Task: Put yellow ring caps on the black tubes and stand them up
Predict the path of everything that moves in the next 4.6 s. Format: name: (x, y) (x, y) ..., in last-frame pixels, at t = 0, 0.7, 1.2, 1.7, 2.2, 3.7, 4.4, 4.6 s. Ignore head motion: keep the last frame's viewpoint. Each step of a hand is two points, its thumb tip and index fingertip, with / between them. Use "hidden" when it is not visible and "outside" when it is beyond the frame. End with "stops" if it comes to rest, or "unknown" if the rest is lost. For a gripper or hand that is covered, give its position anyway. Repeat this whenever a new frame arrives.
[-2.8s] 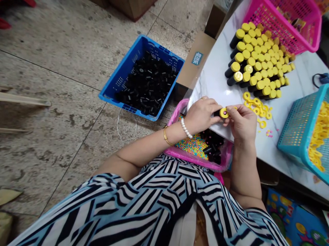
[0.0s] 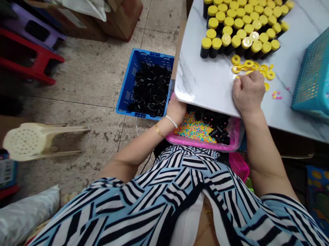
black tube: hidden (193, 123) (193, 121) (199, 127) (202, 92) (194, 85) (198, 87) (198, 86)
yellow ring cap: hidden hidden (240, 72) (238, 74) (236, 71) (198, 81) (200, 85) (202, 82)
right hand: (238, 78)/(236, 82) (239, 75)/(238, 82) (242, 72)/(239, 71) (239, 75)/(237, 73) (236, 72)/(240, 68) (202, 80)/(208, 85) (201, 83)/(208, 85) (211, 81)/(208, 83)

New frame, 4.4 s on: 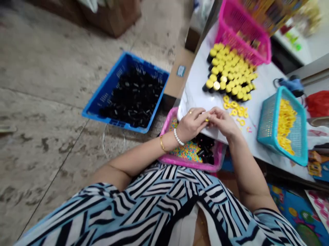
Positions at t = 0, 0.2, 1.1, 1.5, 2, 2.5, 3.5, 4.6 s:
black tube: (205, 120) (206, 120) (205, 123) (204, 117) (204, 117) (191, 79) (208, 78) (208, 78)
yellow ring cap: (208, 120) (209, 118) (211, 116) (209, 117) (208, 115) (196, 78) (211, 74) (211, 74)
black tube: hidden hidden hidden hidden hidden hidden (186, 138) (194, 145)
left hand: (207, 122)/(210, 115) (206, 121)/(211, 116) (204, 116)/(210, 118) (204, 122)/(210, 117) (206, 121)/(206, 114) (194, 87)/(196, 79) (185, 141)/(190, 133) (193, 150)/(199, 144)
right hand: (206, 116)/(209, 117) (213, 116)/(208, 115) (206, 121)/(206, 115) (216, 121)/(210, 117) (205, 117)/(210, 114) (216, 120)/(216, 118) (224, 147)/(223, 146) (229, 135)/(230, 134)

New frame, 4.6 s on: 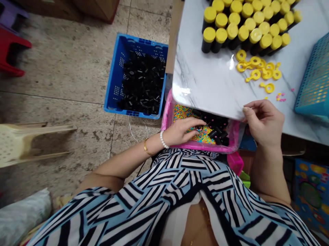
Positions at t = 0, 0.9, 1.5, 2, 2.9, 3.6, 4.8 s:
black tube: (198, 127) (201, 93) (201, 91) (204, 93) (196, 96) (199, 100) (190, 88)
yellow ring cap: (269, 88) (269, 88) (261, 83) (219, 102) (204, 95) (202, 95) (196, 83)
left hand: (198, 132)/(205, 125) (200, 102)/(204, 90) (202, 103)/(205, 92) (208, 104)/(209, 94) (204, 101)/(205, 89) (205, 101)/(206, 91) (197, 90)/(196, 81)
right hand: (244, 108)/(245, 107) (248, 100)/(252, 94) (254, 93)/(257, 84) (217, 116)/(219, 100) (205, 90)/(211, 92) (207, 92)/(209, 94) (212, 98)/(213, 95)

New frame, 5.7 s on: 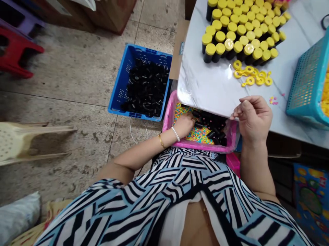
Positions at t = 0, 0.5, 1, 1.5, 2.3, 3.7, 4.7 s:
black tube: hidden (198, 131) (216, 106) (212, 96) (212, 111) (212, 97) (209, 98)
yellow ring cap: hidden hidden (250, 80) (248, 81) (222, 108) (217, 99) (211, 94)
left hand: (194, 124)/(193, 124) (199, 138)/(204, 132) (216, 115)/(223, 102) (215, 102)/(218, 91) (206, 113)/(216, 108) (210, 101)/(211, 93) (214, 89)/(213, 95)
right hand: (243, 101)/(241, 102) (259, 109)/(259, 109) (253, 101)/(253, 103) (240, 90)/(246, 79) (217, 116)/(218, 104) (222, 99)/(221, 100) (215, 88)/(220, 92)

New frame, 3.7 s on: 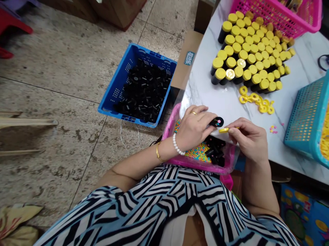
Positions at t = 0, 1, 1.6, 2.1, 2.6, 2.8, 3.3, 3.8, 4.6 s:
black tube: (217, 122) (213, 125) (214, 125) (214, 123) (207, 90) (208, 92) (212, 99) stops
yellow ring cap: (224, 130) (218, 123) (219, 123) (219, 121) (212, 86) (213, 87) (219, 96) stops
left hand: (215, 126)/(217, 118) (221, 118)/(219, 122) (221, 127)/(222, 118) (219, 129)/(218, 126) (212, 97)/(209, 84) (213, 96)/(211, 81) (215, 102)/(217, 96) (214, 104)/(218, 95) (207, 104)/(219, 80)
right hand: (228, 128)/(226, 128) (222, 116)/(226, 120) (236, 112)/(225, 114) (220, 121)/(221, 111) (246, 108)/(247, 100) (242, 109)/(242, 102) (223, 88)/(222, 101) (214, 94)/(220, 108) (216, 105)/(214, 89)

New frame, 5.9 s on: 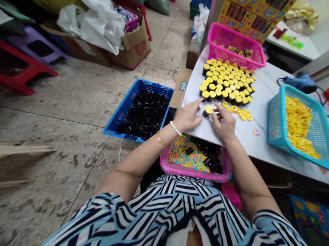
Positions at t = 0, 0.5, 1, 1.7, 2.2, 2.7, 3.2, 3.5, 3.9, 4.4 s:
black tube: (189, 150) (189, 150) (188, 154) (194, 159) (196, 161) (200, 162) (207, 126) stops
yellow ring cap: hidden (226, 114) (221, 123) (222, 124) (221, 124) (221, 124) (217, 131) (217, 133) (219, 131) (207, 125)
yellow ring cap: hidden hidden (228, 118) (228, 120) (227, 119) (227, 119) (224, 124) (230, 113) stops
left hand: (199, 118)/(202, 102) (201, 130)/(195, 131) (191, 157)/(189, 150) (195, 160)/(192, 161) (196, 165)/(201, 159) (201, 163)/(207, 156) (208, 132)/(210, 123) (207, 133)/(210, 124) (207, 130)/(206, 117) (208, 129)/(205, 123)
right hand: (213, 116)/(213, 105) (222, 120)/(224, 114) (221, 128)/(220, 121) (222, 128)/(221, 121) (224, 130)/(226, 122) (224, 133)/(228, 122) (211, 148)/(216, 131) (219, 141)/(218, 131) (219, 134)/(217, 129) (208, 123)/(206, 116)

